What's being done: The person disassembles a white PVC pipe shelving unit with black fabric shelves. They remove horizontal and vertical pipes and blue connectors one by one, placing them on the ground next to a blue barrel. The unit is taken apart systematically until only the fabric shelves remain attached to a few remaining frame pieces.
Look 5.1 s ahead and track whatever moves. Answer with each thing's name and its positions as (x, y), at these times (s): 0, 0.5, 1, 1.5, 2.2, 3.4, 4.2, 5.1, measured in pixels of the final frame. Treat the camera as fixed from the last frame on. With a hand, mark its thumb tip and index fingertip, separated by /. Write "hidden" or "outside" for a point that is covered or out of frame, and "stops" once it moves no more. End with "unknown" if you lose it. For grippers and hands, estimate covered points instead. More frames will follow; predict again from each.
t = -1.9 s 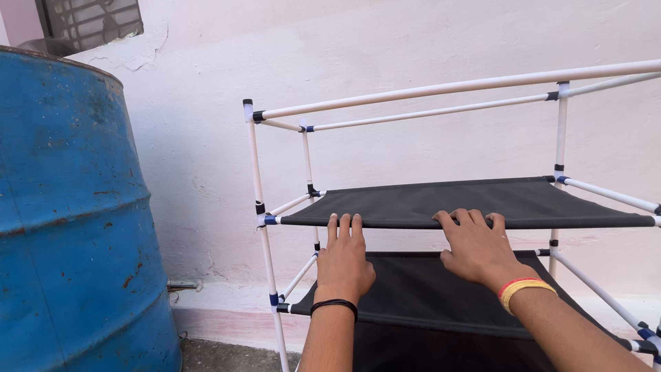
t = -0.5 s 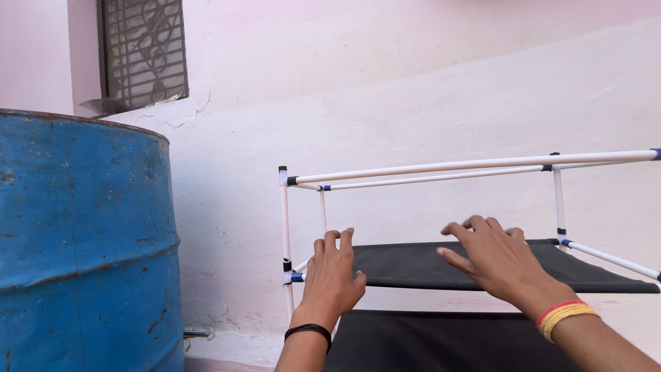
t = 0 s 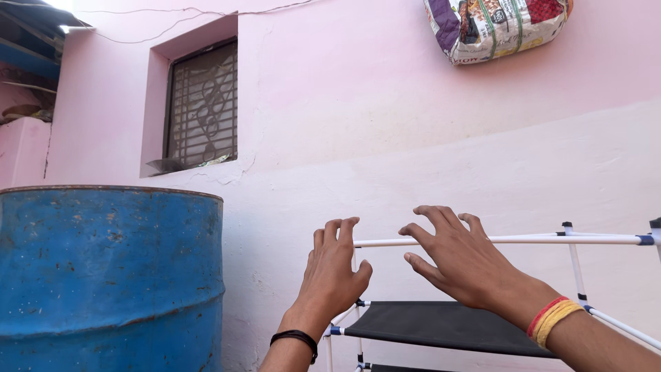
long white PVC pipe: (506, 240) (506, 240) (448, 267) (449, 269) (500, 281) (412, 325) (449, 355) (427, 328)
left hand: (361, 268)/(352, 225) (316, 253)/(312, 224) (327, 248)/(315, 244) (319, 251)/(327, 260) (356, 268)/(358, 250) (660, 323)/(644, 332) outside (450, 197)/(447, 238)
right hand: (406, 258)/(404, 233) (369, 254)/(373, 250) (343, 259)/(353, 275) (341, 270)/(364, 277) (437, 283)/(455, 285) outside outside (470, 290)/(471, 294)

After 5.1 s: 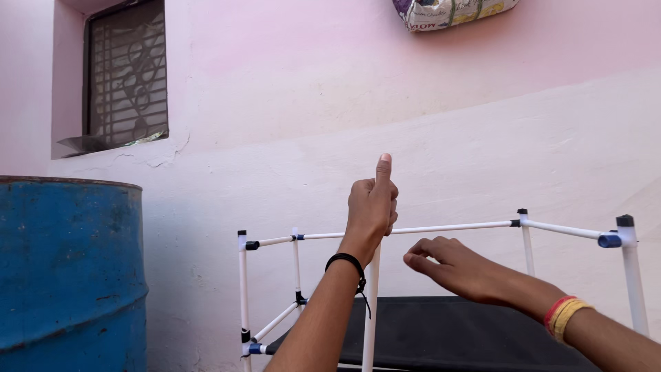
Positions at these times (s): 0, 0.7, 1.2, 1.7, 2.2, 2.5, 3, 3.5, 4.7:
long white PVC pipe: (371, 300) outside outside outside outside outside hidden hidden hidden
black fabric shelf with rod: (434, 333) (434, 333) (434, 333) (434, 333) (434, 333) (434, 333) (434, 333) (434, 333) (388, 334)
left hand: (384, 153)/(382, 201) outside outside outside outside outside outside/(209, 351) (250, 329)/(230, 306) (270, 328)/(274, 331)
right hand: (410, 256)/(414, 260) outside outside outside outside outside (261, 363)/(257, 368) (298, 338)/(302, 322) (309, 356)/(312, 355)

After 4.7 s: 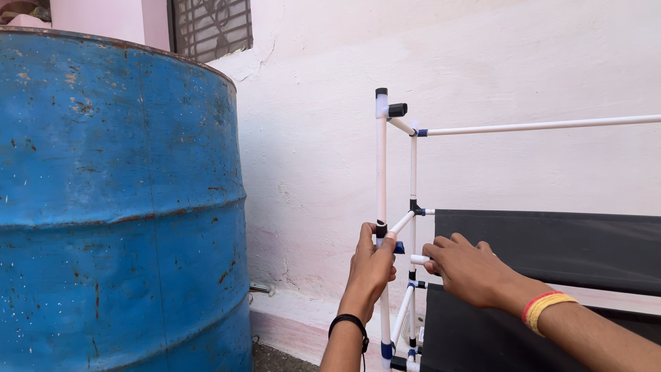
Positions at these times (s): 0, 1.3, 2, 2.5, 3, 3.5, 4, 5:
short white PVC pipe: (381, 170) (381, 170) (381, 170) (381, 170) (412, 165) (421, 168) (420, 171) (391, 156)
black-capped corner connector: (385, 106) (385, 106) (385, 106) (385, 106) (385, 106) (427, 79) (424, 69) (414, 47)
black fabric shelf with rod: (563, 248) (604, 259) stops
black fabric shelf with rod: (506, 336) (547, 353) (475, 352) stops
left hand: (391, 234)/(391, 239) (372, 348)/(372, 325) (382, 284)/(346, 257) (369, 239)/(375, 260) (398, 211)/(412, 216) (436, 252)/(422, 276) (434, 260)/(439, 288) (397, 263)/(398, 230)
right hand: (435, 268)/(434, 268) outside/(408, 343) (419, 272)/(417, 265) (401, 267)/(407, 254) (415, 187)/(397, 206) (423, 150)/(405, 173) (428, 134)/(430, 165) (409, 108)/(383, 122)

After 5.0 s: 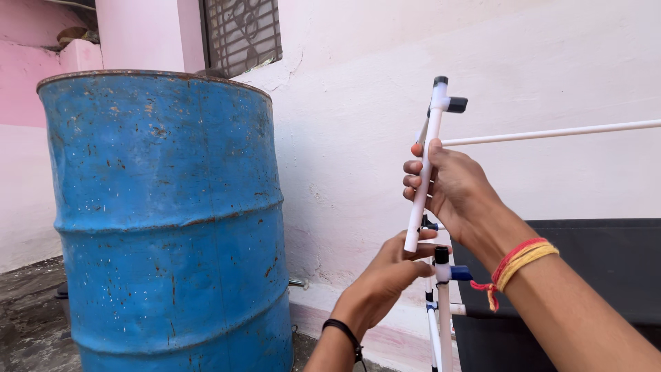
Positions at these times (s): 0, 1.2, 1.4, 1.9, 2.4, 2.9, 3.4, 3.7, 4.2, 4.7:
short white PVC pipe: (424, 181) (405, 147) (394, 163) (390, 218) (300, 276) outside outside outside outside outside
black-capped corner connector: (444, 99) (425, 122) (410, 133) (390, 143) (302, 203) (256, 350) outside outside outside outside
medium white PVC pipe: (423, 132) hidden hidden (409, 164) (412, 160) (416, 155) stops
left hand: (432, 271)/(431, 241) (412, 137)/(404, 142) (403, 137)/(398, 150) (366, 134)/(389, 154) (303, 206)/(319, 209) (262, 359)/(255, 349) outside outside outside outside
right hand: (440, 143)/(418, 155) (405, 115)/(406, 140) (405, 116)/(407, 159) (407, 158)/(405, 151) (371, 162)/(388, 162) (267, 361)/(261, 316) outside outside outside outside

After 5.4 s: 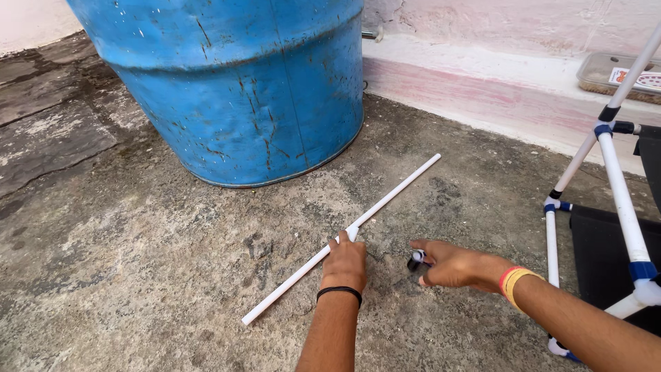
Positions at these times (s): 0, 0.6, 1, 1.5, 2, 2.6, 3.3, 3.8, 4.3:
short white PVC pipe: (345, 263) (364, 263) hidden hidden hidden hidden hidden hidden hidden
black-capped corner connector: (417, 259) (430, 268) hidden hidden hidden hidden hidden hidden hidden
left hand: (346, 269)/(356, 254) (411, 132)/(394, 83) unknown
right hand: (427, 282)/(417, 244) (438, 117)/(420, 91) unknown

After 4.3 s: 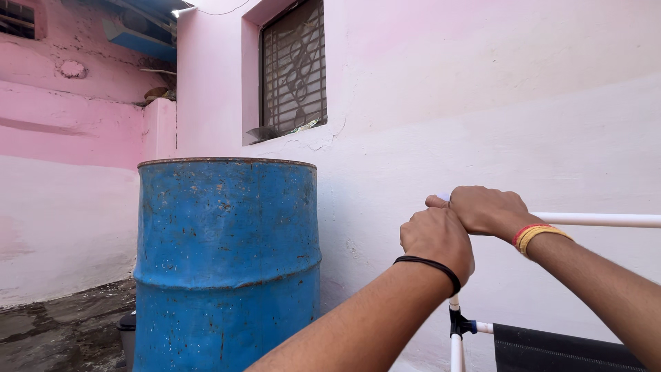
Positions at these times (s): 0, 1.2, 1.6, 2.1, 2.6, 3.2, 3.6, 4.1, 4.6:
medium white PVC pipe: hidden (360, 322) (429, 221) hidden hidden (426, 296) (427, 304) (425, 295) (451, 293)
long white PVC pipe: (604, 220) (604, 220) (604, 220) (616, 226) (659, 213) outside outside outside outside
blue and white corner connector: (446, 198) (467, 212) (456, 210) (473, 209) (474, 204) (458, 212) (473, 215) (446, 213) (459, 217)
left hand: (452, 263)/(437, 241) (445, 252)/(435, 269) (444, 223)/(435, 229) (482, 184)/(485, 212) (481, 181)/(488, 212) (470, 186)/(476, 217) (480, 187)/(484, 217) (456, 185)/(460, 212) (473, 196)/(466, 226)
right hand: (430, 201)/(470, 229) (450, 201)/(489, 238) (440, 202)/(473, 233) (493, 218)/(514, 233) (493, 203)/(527, 236) (485, 204)/(521, 242) (495, 214)/(521, 246) (543, 229)/(564, 217) (527, 280)/(536, 287)

